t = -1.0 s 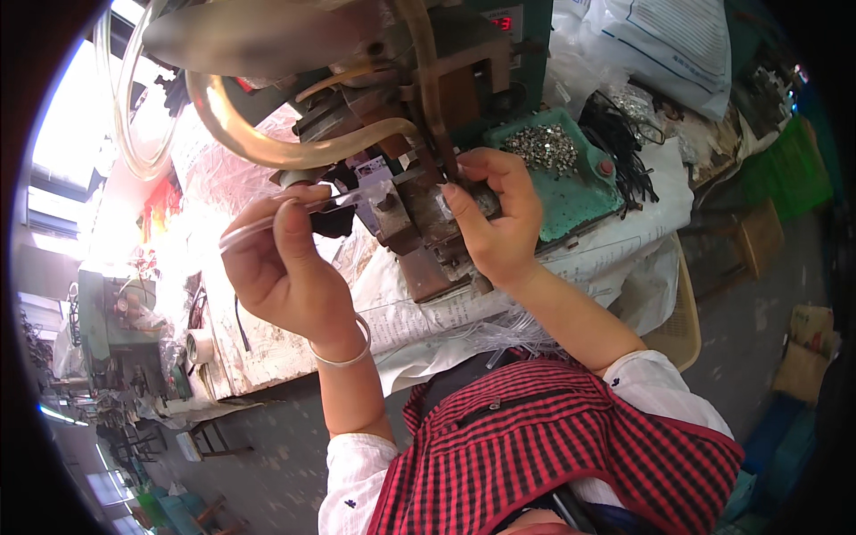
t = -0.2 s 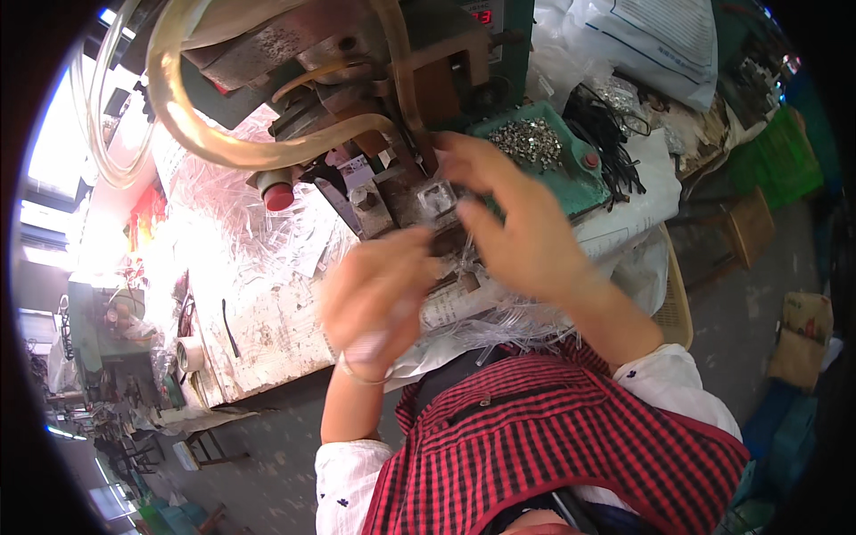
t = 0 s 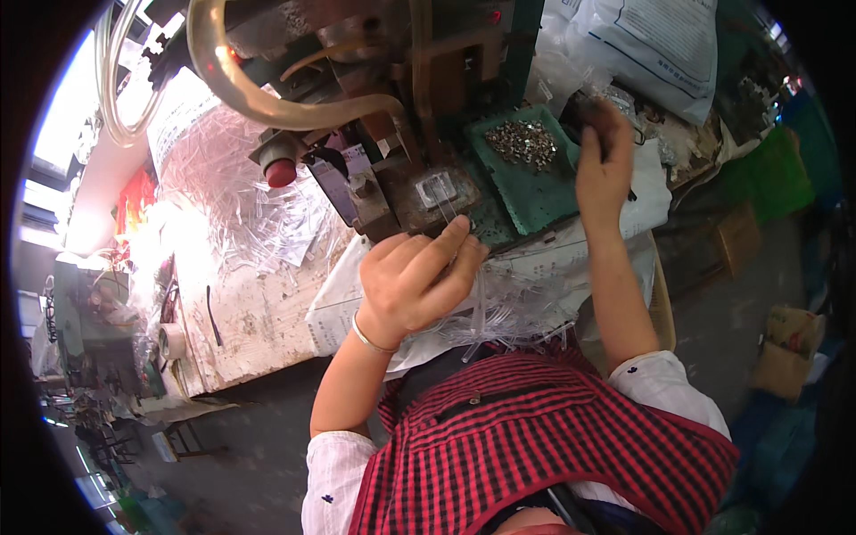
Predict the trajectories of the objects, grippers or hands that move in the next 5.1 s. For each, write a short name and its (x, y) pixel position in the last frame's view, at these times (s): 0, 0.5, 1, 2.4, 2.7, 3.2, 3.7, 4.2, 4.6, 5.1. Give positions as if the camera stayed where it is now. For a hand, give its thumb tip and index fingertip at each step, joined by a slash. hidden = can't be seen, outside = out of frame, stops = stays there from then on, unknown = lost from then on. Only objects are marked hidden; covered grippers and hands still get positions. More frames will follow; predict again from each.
clear plastic eyeglass temple arm: (455, 227) (478, 234) (478, 234) hidden hidden hidden hidden hidden hidden hidden
left hand: (475, 244)/(471, 244) (403, 259)/(380, 244) (391, 200)/(343, 187) (241, 236)/(242, 227) (478, 273)/(481, 261) (468, 249)/(475, 241) (353, 226)/(302, 215) (389, 203)/(342, 187) (349, 212)/(311, 202) (288, 251)/(287, 240)
right hand: (584, 128)/(594, 102) (545, 171)/(550, 167) (540, 157)/(537, 145) (465, 217)/(455, 133) (538, 183)/(524, 164) (546, 160)/(546, 148) (542, 162)/(544, 156) (548, 159)/(545, 148) (556, 184)/(553, 172) (437, 172)/(451, 123)

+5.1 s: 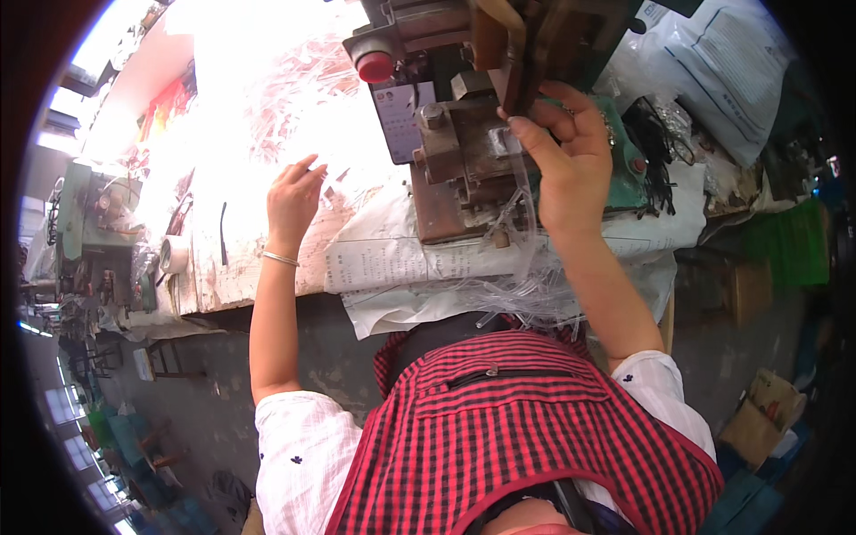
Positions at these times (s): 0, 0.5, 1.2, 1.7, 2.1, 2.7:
clear plastic eyeglass temple arm: hidden hidden (524, 200) (542, 210) stops
left hand: (321, 177)/(323, 166) (287, 123)/(287, 122) (536, 196)/(539, 187) (394, 179)/(377, 156) (396, 142)/(387, 126) (288, 170)/(284, 161)
right hand: (514, 125)/(537, 84) (549, 147)/(547, 86) (610, 157)/(611, 146) (605, 159)/(603, 150) (588, 144)/(585, 134) (585, 154)/(583, 141)

